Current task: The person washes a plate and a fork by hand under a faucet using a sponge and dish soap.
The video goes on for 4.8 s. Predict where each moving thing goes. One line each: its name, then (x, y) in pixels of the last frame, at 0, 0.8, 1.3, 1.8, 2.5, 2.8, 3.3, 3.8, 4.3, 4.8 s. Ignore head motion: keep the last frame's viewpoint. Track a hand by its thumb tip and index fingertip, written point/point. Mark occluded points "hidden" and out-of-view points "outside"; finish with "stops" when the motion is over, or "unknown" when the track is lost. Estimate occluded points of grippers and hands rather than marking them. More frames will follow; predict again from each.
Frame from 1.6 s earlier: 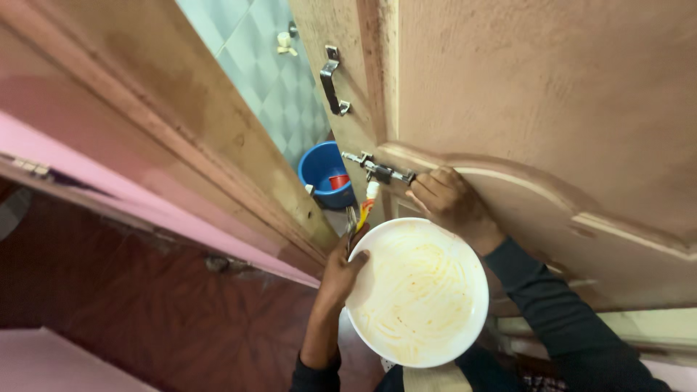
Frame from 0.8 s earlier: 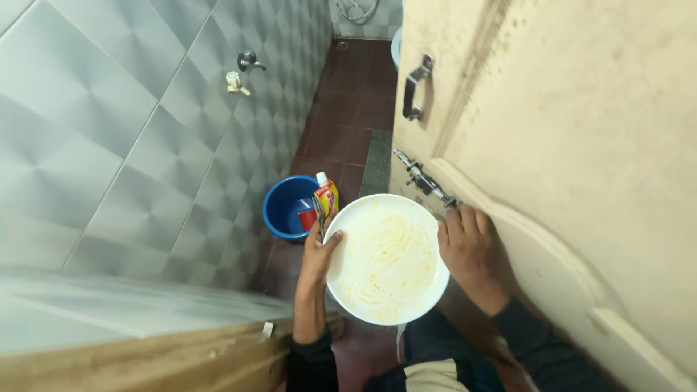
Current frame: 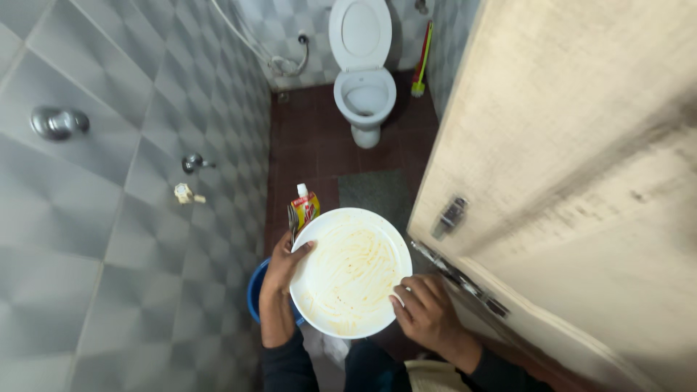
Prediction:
white round plate: (351, 272) (330, 236) (287, 264) (214, 389) outside outside outside outside outside outside
metal fork: (292, 221) (259, 217) (190, 279) outside outside outside outside outside outside outside
yellow dish soap pouch: (306, 209) (262, 194) (186, 256) outside outside outside outside outside outside outside
beige wooden door: (566, 196) (566, 196) (566, 196) (566, 196) (566, 196) outside outside outside outside outside
left hand: (315, 244)/(310, 229) (279, 217)/(274, 204) (216, 277)/(214, 263) outside outside outside outside outside outside outside
right hand: (393, 299)/(398, 291) (313, 202)/(318, 169) (252, 257)/(224, 211) outside outside outside outside outside outside outside

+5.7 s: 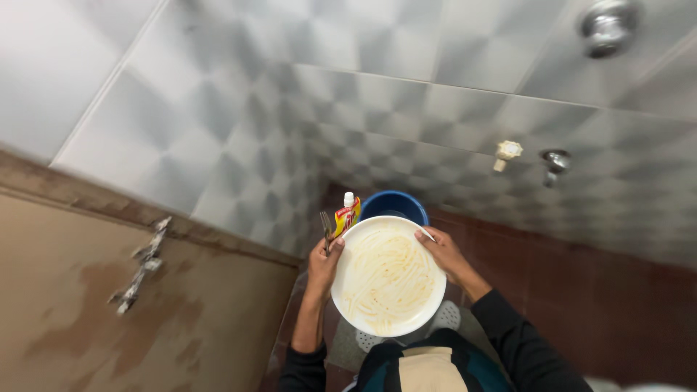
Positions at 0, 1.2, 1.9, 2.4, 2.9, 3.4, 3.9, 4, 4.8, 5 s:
white round plate: (388, 275) (523, 253) (540, 244) (569, 250) (620, 279) outside outside outside outside outside
metal fork: (327, 231) (417, 225) (456, 222) (479, 204) (578, 275) outside outside outside outside outside
yellow dish soap pouch: (346, 216) (458, 213) (493, 220) (525, 220) (634, 302) outside outside outside outside outside
left hand: (342, 240)/(345, 234) (426, 225)/(424, 224) (463, 221)/(460, 216) (489, 210)/(485, 220) (573, 250)/(580, 251) (672, 371)/(676, 376) outside outside outside outside
right hand: (417, 234)/(407, 236) (577, 260)/(564, 258) (578, 271)/(569, 264) (606, 281)/(594, 271) (655, 327)/(632, 304) outside outside outside outside outside

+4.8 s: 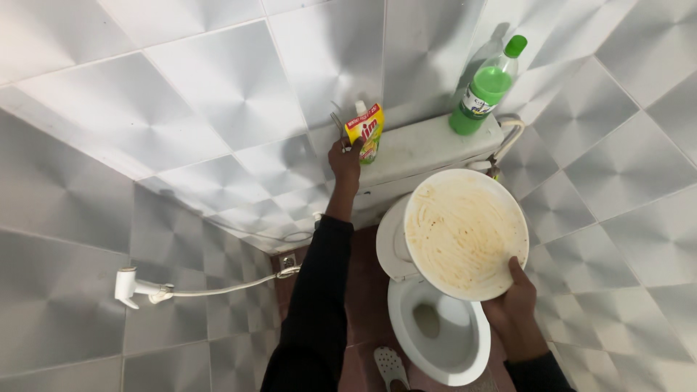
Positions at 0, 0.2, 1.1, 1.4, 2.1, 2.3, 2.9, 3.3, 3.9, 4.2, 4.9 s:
white round plate: (466, 234) (459, 230) (376, 290) (307, 334) outside outside outside outside outside outside outside
metal fork: (341, 131) (339, 130) (316, 313) (262, 377) hidden hidden hidden hidden hidden hidden hidden
yellow dish soap pouch: (366, 133) (362, 130) (415, 155) hidden hidden hidden hidden hidden hidden hidden hidden
left hand: (360, 139)/(354, 140) (357, 139)/(347, 138) (309, 303)/(320, 302) (259, 383)/(273, 367) outside outside outside outside outside outside outside
right hand: (512, 259)/(494, 245) (505, 254)/(486, 242) (420, 287)/(411, 273) (341, 319)/(333, 307) outside outside outside outside outside outside outside

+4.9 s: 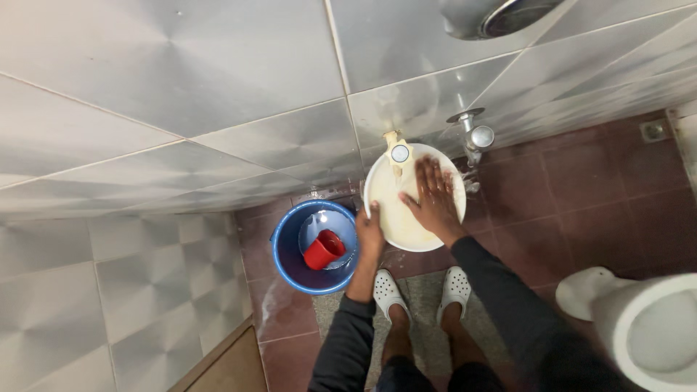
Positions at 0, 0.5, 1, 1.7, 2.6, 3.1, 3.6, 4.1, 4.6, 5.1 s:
white round plate: (415, 197) (403, 195) (409, 197) (406, 202) (390, 187) (409, 190) (462, 211) (428, 233) (424, 255) hidden
white round plate: hidden hidden hidden hidden hidden (346, 192) (385, 197) (409, 185) (422, 200) (423, 200)
metal fork: hidden (355, 197) (354, 199) (352, 201) hidden hidden (376, 247) (369, 225) (361, 201) (364, 198)
left hand: (376, 203)/(384, 205) (376, 217)/(376, 214) (375, 217)/(379, 211) (369, 223)/(372, 218) (360, 215)/(362, 209) (350, 211)/(347, 206) (351, 217)/(357, 211) (378, 211)/(373, 199) (380, 207)/(382, 203) (380, 202)/(380, 197)
right hand: (396, 203)/(410, 166) (399, 203)/(421, 180) (390, 210)/(400, 173) (444, 208)/(461, 188) (431, 188)/(441, 180) (447, 205)/(445, 193) (469, 239)/(471, 230) (443, 230)/(450, 217) (383, 212)/(385, 178) (402, 187)/(428, 157)

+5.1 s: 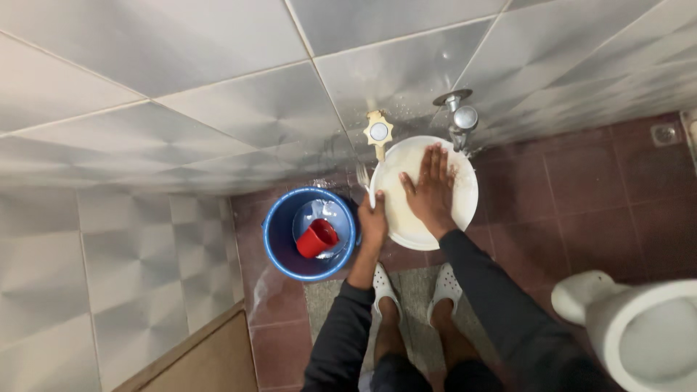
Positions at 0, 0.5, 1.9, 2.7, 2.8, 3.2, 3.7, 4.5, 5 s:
white round plate: (424, 191) (417, 190) (396, 211) (537, 280) (569, 283) outside outside outside outside
metal fork: (364, 185) (359, 181) (336, 200) (501, 211) (533, 207) (680, 175) outside outside outside
left hand: (379, 190)/(381, 186) (377, 192)/(380, 191) (356, 214)/(355, 209) (503, 242)/(503, 235) (535, 238)/(538, 228) (687, 213)/(685, 201) outside outside outside
right hand: (402, 175)/(431, 146) (381, 193)/(389, 160) (382, 159)/(399, 125) (651, 351)/(695, 348) (681, 360)/outside outside unknown

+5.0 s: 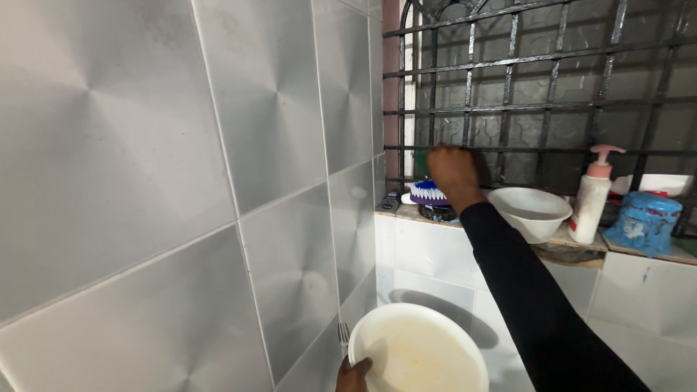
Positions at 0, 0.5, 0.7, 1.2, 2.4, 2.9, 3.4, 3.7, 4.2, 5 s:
white round plate: (418, 357) (417, 366) (413, 375) outside outside outside outside outside outside outside
metal fork: (344, 338) (341, 346) (339, 350) (300, 389) outside outside outside outside outside outside
green scouring pad: (423, 163) (444, 142) (440, 213) outside outside outside outside outside outside outside
left hand: (368, 361)/(367, 347) (367, 370)/(364, 355) (362, 373)/(359, 361) outside outside outside outside outside outside outside
right hand: (439, 162)/(439, 162) (471, 131)/(466, 133) (466, 200)/(462, 192) outside outside outside outside outside outside outside

